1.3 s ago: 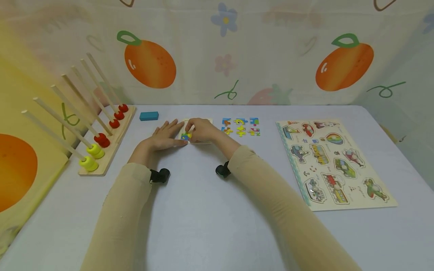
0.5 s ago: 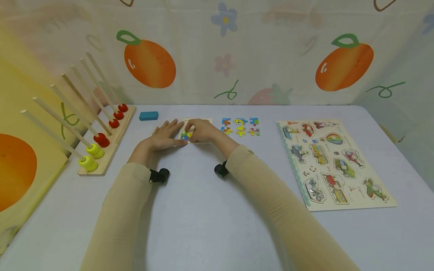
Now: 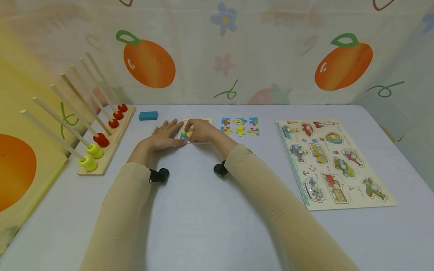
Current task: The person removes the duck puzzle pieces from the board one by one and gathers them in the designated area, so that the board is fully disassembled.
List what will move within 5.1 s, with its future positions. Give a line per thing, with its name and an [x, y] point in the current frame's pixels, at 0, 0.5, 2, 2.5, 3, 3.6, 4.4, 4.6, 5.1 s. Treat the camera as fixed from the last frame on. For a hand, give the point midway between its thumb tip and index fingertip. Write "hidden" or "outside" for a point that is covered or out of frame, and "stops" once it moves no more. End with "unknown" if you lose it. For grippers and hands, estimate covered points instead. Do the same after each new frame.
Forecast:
blue and green corner puzzle piece: [185, 137] [185, 136] [184, 135] [185, 133] [190, 125] [217, 123] [225, 143] stops
right hand: [185, 135] [184, 136] [184, 132] [185, 128] [188, 120] [213, 119] [222, 139] stops

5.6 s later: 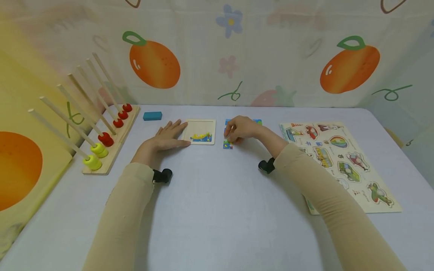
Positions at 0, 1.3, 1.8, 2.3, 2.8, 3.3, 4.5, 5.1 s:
right hand: [224, 139] [198, 136] [195, 138] [195, 138] [197, 138] [197, 138] [197, 134] [198, 129]

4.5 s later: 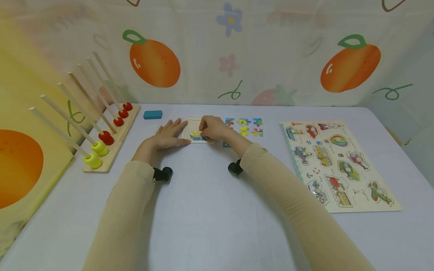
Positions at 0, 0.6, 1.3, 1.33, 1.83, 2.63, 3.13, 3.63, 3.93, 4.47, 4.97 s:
yellow and blue edge puzzle piece: [197, 135] [199, 131] [218, 125] [220, 125] [237, 135] [242, 144] stops
right hand: [197, 133] [199, 128] [217, 124] [219, 124] [237, 134] [241, 142] [242, 141] [231, 135] [221, 132] [207, 132] [204, 135]

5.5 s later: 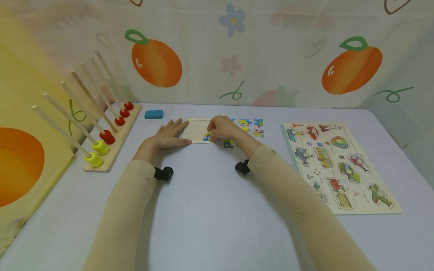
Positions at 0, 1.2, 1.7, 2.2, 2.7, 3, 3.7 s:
blue, green and yellow corner puzzle piece: [207, 137] [207, 137] [208, 137] [211, 129] [238, 122] [253, 131] [260, 144]
right hand: [205, 136] [205, 135] [205, 132] [209, 125] [236, 120] [249, 128] [257, 140]

